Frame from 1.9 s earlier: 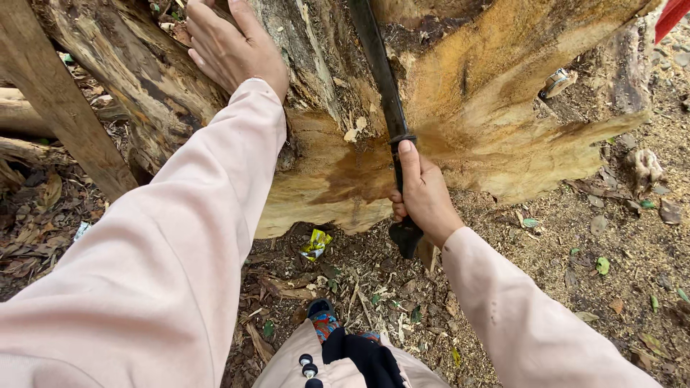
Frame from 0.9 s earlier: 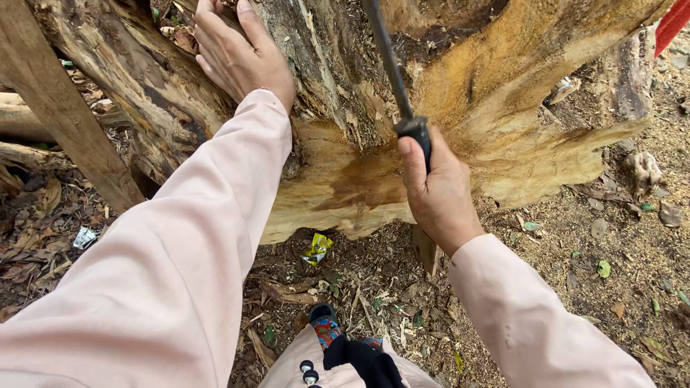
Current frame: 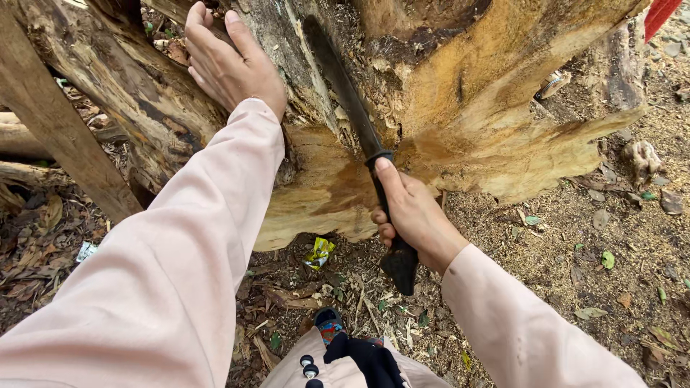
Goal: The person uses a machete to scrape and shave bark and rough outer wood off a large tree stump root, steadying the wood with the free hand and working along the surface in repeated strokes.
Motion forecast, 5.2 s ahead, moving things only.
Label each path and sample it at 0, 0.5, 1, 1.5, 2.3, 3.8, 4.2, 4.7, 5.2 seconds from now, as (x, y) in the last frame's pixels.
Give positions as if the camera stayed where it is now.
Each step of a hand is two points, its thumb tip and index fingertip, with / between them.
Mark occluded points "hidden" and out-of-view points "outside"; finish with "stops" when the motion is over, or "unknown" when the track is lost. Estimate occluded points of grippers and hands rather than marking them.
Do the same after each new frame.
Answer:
black-handled machete: (364, 131) (346, 132) (347, 153) (376, 142) (380, 139) (386, 138) (362, 163) (386, 112) (365, 64)
left hand: (229, 16)/(204, 4) (224, 17)/(203, 8) (229, 21)/(204, 13) (236, 19)/(211, 11) (245, 19)/(221, 12) (245, 20)/(222, 8) (243, 20)/(221, 11) (207, 117)/(200, 119) (172, 255)/(159, 256)
right hand: (391, 163)/(387, 196) (353, 164)/(355, 187) (355, 193)/(366, 203) (383, 191)/(389, 205) (381, 182)/(394, 197) (401, 181)/(414, 199) (375, 194)/(370, 224) (380, 183)/(375, 190) (370, 122)/(359, 144)

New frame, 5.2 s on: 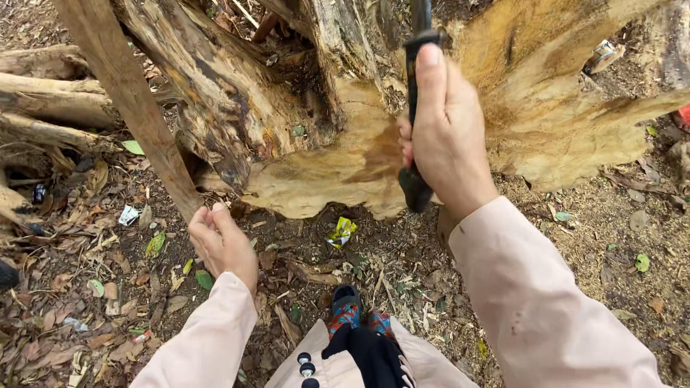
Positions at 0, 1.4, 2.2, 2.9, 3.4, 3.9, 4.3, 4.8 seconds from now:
black-handled machete: (422, 19) outside (389, 88) (402, 32) (420, 60) (408, 64) (405, 72) (390, 102)
left hand: (218, 207)/(205, 209) (249, 217)/(234, 213) (274, 207)/(259, 204) (283, 191)/(268, 185) (275, 155)/(264, 155) (262, 82)/(254, 81) (242, 21)/(240, 21) (258, 12)/(252, 7)
right hand: (422, 78)/(406, 104) (426, 60)/(412, 94) (401, 115)/(390, 150) (412, 104)/(402, 124) (425, 124)/(409, 137) (410, 127)/(405, 138) (410, 129)/(405, 139) (410, 145)/(406, 151)

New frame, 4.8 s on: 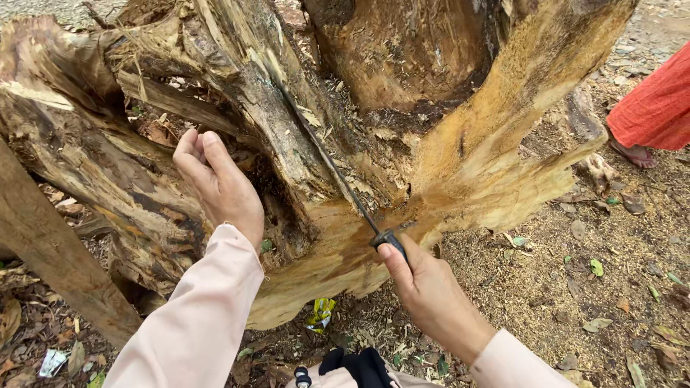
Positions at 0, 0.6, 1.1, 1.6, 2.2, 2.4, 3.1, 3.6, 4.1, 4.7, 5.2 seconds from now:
black-handled machete: (359, 203) (359, 202) (366, 213) (367, 198) (336, 73) (399, 112) (440, 110) (347, 118) (352, 130) (504, 252) (458, 256)
left hand: (206, 139)/(197, 132) (232, 107)/(221, 101) (250, 112)/(233, 108) (263, 112)/(235, 105) (267, 108)/(230, 99) (265, 109)/(231, 102) (270, 111)/(226, 106) stops
right hand: (391, 245)/(385, 245) (393, 244)/(370, 279) (388, 249)/(379, 267) (396, 228)/(372, 251) (370, 96)/(389, 81) (455, 135)/(463, 125) (529, 152)/(525, 156) (368, 137)/(388, 168) (372, 152)/(398, 186) (575, 300)/(595, 324) (518, 322)/(519, 340)

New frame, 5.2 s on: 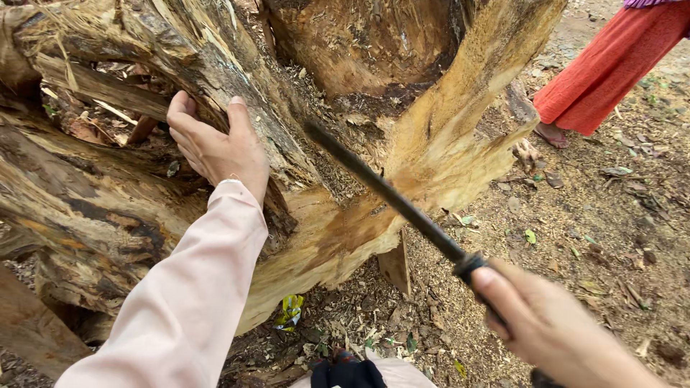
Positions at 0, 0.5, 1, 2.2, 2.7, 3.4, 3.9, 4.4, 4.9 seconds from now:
black-handled machete: (433, 232) (402, 144) (345, 111) (347, 163) (331, 155) (326, 115) (323, 53) (519, 175) (372, 173)
right hand: (491, 283)/(491, 299) (438, 208)/(415, 213) (378, 147)/(362, 183) (374, 191)/(373, 218) (360, 180)/(368, 215) (358, 130)/(364, 173) (359, 82)/(380, 70) (569, 210)/(574, 182) (407, 210)/(406, 199)

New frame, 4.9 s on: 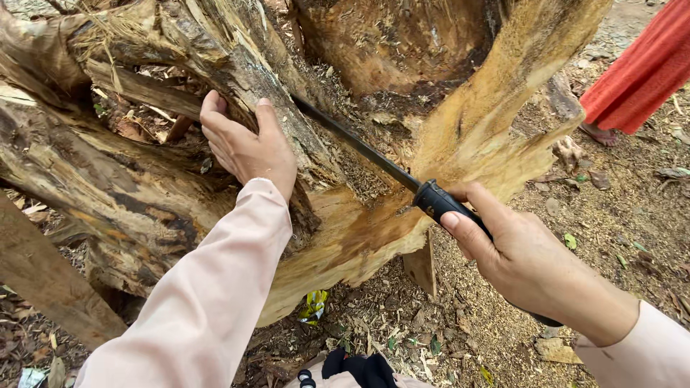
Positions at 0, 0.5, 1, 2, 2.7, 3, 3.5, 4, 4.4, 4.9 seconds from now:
black-handled machete: (399, 175) (360, 169) (390, 187) (463, 262) (488, 294) (487, 296) (477, 298) (483, 302) (479, 307) (472, 307)
left hand: (262, 101)/(214, 93) (259, 102)/(216, 89) (259, 105)/(220, 92) (278, 139)/(233, 136) (265, 133)/(230, 138) (262, 134)/(228, 140) (262, 133)/(227, 139) (260, 134)/(224, 141) stops
right hand: (436, 215)/(435, 202) (397, 211)/(389, 236) (429, 234)/(428, 252) (524, 338)/(534, 354) (534, 358)/(552, 367) (536, 363)/(549, 364) (522, 357)/(528, 372) (515, 354)/(517, 358) (514, 365)/(515, 374) (498, 369)/(505, 376)

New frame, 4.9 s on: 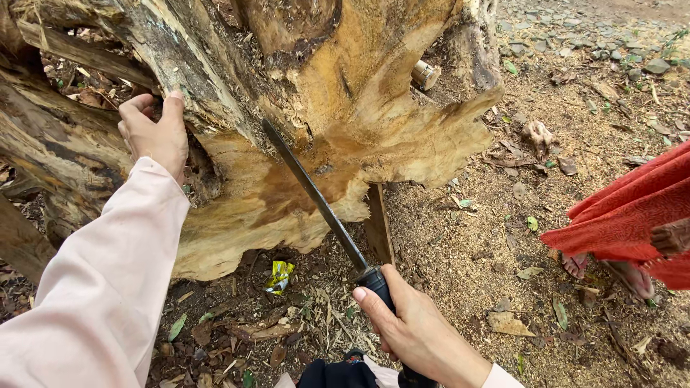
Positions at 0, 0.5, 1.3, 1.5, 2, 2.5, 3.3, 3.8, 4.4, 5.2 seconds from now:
black-handled machete: (347, 242) (360, 224) (397, 147) (451, 200) (316, 188) (344, 143) (233, 76) (260, 40) (166, 46) (89, 54)
left hand: (176, 94)/(146, 99) (180, 91)/(151, 98) (233, 267)/(205, 259) (230, 274)/(202, 266) (247, 300)/(221, 292) (233, 317)/(213, 313) (259, 364)/(254, 358) (263, 366)/(258, 362) (213, 361)/(212, 355) outside/(125, 385)
right hand: (358, 290)/(371, 300) (374, 262)/(386, 281) (440, 173)/(469, 164) (499, 215)/(517, 215) (328, 205)/(334, 224) (371, 157)/(362, 197) (255, 89)/(264, 120) (269, 47)/(266, 97) (180, 75)/(197, 113) (100, 74)/(119, 98)

